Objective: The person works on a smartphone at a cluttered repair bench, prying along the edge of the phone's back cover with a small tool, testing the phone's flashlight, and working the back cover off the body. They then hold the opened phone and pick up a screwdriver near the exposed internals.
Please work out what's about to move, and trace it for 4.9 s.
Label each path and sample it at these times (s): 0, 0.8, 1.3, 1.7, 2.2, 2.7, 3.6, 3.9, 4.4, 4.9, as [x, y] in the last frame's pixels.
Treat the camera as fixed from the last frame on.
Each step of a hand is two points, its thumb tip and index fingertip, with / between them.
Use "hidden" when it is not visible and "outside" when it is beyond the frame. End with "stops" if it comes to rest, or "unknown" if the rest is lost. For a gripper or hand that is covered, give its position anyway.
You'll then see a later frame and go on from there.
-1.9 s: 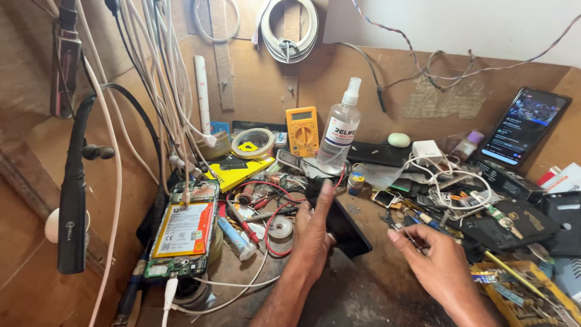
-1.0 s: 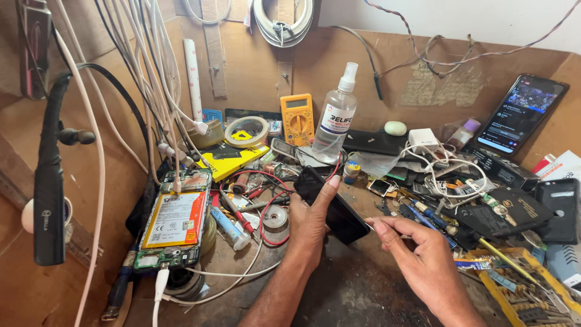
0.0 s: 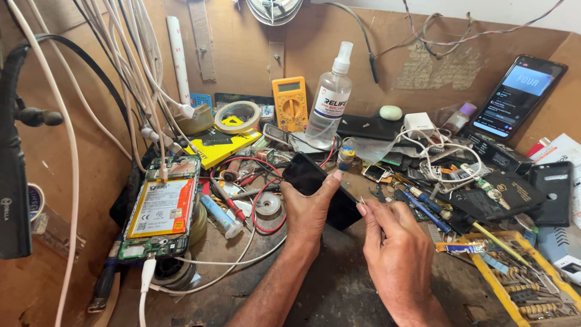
metal tweezers: [367, 207] [366, 207] [381, 208] [363, 203] [376, 208] [378, 213] [390, 219] [384, 220] stops
left hand: [338, 173]/[304, 176] [337, 175]/[308, 175] [338, 172]/[301, 173] [338, 177]/[308, 176] [339, 178]/[309, 175] [342, 188]/[313, 174] [334, 178]/[308, 169] [336, 181]/[308, 168] [341, 183]/[308, 162] [342, 184]/[303, 158]
right hand: [364, 207]/[365, 200] [364, 211]/[367, 205] [365, 199]/[368, 198] [362, 209]/[364, 206] [361, 199]/[365, 200] [366, 205]/[369, 202] [374, 211]/[377, 206] [371, 213]/[368, 209] stops

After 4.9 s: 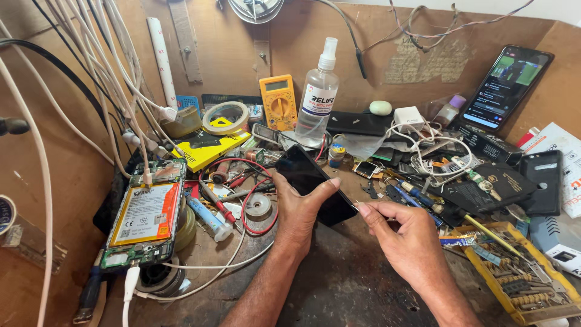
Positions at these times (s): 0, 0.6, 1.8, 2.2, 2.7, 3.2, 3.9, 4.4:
black smartphone: [315, 185] [313, 185] [309, 184] [311, 185] [312, 186] [304, 184] [306, 177] [305, 176]
metal tweezers: [374, 214] [360, 206] [371, 199] [365, 205] [367, 206] [383, 213] [368, 211] [366, 215]
left hand: [334, 181]/[294, 157] [335, 179]/[284, 156] [328, 174]/[292, 170] [332, 176]/[295, 172] [333, 177]/[294, 169] [322, 175]/[287, 167] [322, 168]/[293, 150] [318, 170]/[292, 147]
right hand: [362, 209]/[360, 207] [361, 210]/[362, 205] [354, 196]/[358, 195] [357, 203]/[362, 200] [359, 205]/[367, 202] [374, 206]/[362, 207] [353, 200]/[343, 194] [351, 206]/[348, 208]

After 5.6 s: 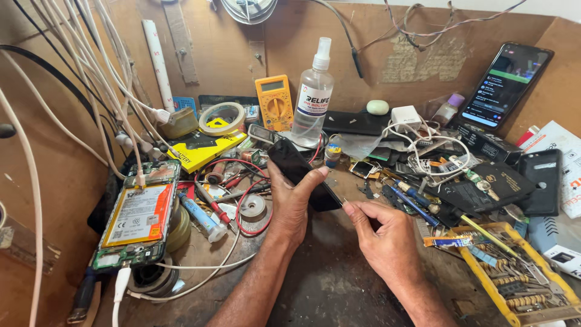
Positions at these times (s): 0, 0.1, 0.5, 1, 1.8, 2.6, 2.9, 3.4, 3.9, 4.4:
metal tweezers: [365, 216] [365, 216] [370, 213] [376, 212] [371, 211] [368, 215] [367, 213] [366, 215] [367, 216] [357, 210]
left hand: [323, 170]/[292, 142] [325, 170]/[294, 143] [314, 170]/[284, 148] [314, 171]/[287, 154] [314, 168]/[291, 150] [317, 169]/[300, 157] [318, 170]/[299, 158] [321, 171]/[300, 156] [325, 171]/[297, 157] [324, 169]/[289, 155]
right hand: [348, 208]/[347, 207] [348, 209]/[349, 207] [355, 207]/[350, 200] [358, 209]/[358, 197] [364, 201]/[360, 227] [356, 209]/[349, 209] [357, 207]/[347, 215] [353, 207]/[345, 219] [353, 206]/[354, 213] [349, 206]/[353, 206]

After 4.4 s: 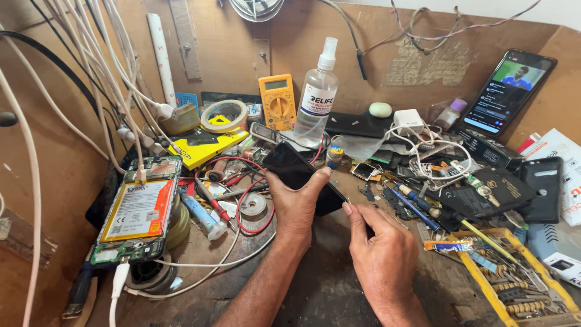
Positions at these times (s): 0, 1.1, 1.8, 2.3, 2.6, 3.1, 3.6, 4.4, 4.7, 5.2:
black smartphone: [304, 179] [304, 179] [304, 176] [303, 178] [304, 179] [306, 179] [306, 175] [327, 175] [342, 195] [344, 207]
metal tweezers: [357, 212] [356, 208] [365, 200] [361, 212] [359, 212] [360, 217] [360, 216] [373, 208] [376, 204] [379, 202]
left hand: [325, 170]/[290, 155] [329, 170]/[289, 156] [325, 165]/[289, 153] [320, 167]/[291, 154] [317, 166]/[298, 154] [318, 168]/[299, 154] [322, 164]/[302, 153] [357, 174]/[320, 157] [324, 161]/[323, 156] [364, 269]/[325, 205]
right hand: [349, 208]/[353, 208] [351, 206]/[356, 208] [350, 195]/[351, 212] [349, 202]/[348, 209] [347, 207]/[352, 205] [350, 212]/[356, 208] [352, 211]/[355, 209] [354, 202]/[354, 202] [362, 195]/[356, 208] [368, 197]/[365, 214]

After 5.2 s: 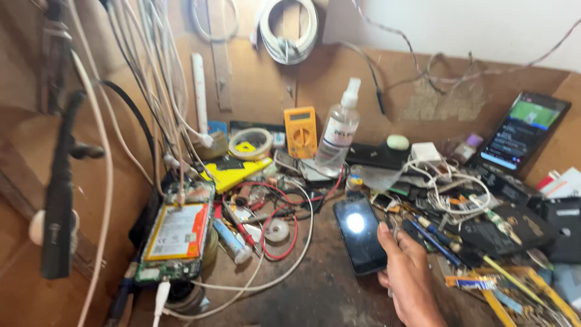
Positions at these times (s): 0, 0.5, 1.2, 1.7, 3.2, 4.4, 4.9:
black smartphone: [360, 234] [357, 231] [353, 237] [354, 237] [329, 206] [338, 215] [342, 216]
metal tweezers: [396, 232] [391, 227] [389, 231] [394, 234] [385, 247] [387, 249] [394, 235]
left hand: [386, 300]/[346, 233] outside/[370, 294] outside/[381, 285] [330, 231]/[307, 213] [323, 186]/[316, 185] [325, 187]/[305, 197] [329, 184]/[321, 194]
right hand: [384, 226]/[381, 243] [378, 222]/[376, 239] [373, 227]/[371, 242] [379, 227]/[372, 245] [371, 237]/[361, 229] [374, 237]/[367, 253] [389, 232]/[378, 230]

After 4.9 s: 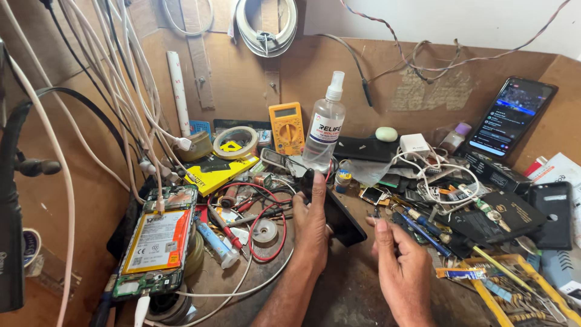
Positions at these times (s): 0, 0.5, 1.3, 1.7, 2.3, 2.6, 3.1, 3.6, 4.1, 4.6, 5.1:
black smartphone: [334, 211] [337, 210] [337, 211] [338, 212] [343, 214] [347, 213] [345, 213] [348, 220] [351, 223] [356, 228] [354, 228]
metal tweezers: [385, 229] [412, 234] [447, 237] [450, 242] [466, 256] stops
left hand: [318, 179]/[312, 189] [328, 181]/[324, 185] [330, 179]/[318, 171] [332, 181]/[319, 173] [340, 183]/[323, 173] [348, 185]/[331, 170] [325, 179]/[327, 177] [320, 181]/[331, 183] [322, 181]/[334, 185] [329, 182]/[338, 188] [329, 182]/[338, 188]
right hand: [381, 225]/[370, 223] [406, 237]/[406, 226] [443, 237]/[444, 225] [440, 244]/[444, 226] [380, 237]/[374, 227] [374, 236]/[375, 228] [371, 234]/[369, 224] [357, 221]/[361, 213] [351, 207]/[354, 204] [350, 195]/[356, 199] [345, 188]/[343, 175]

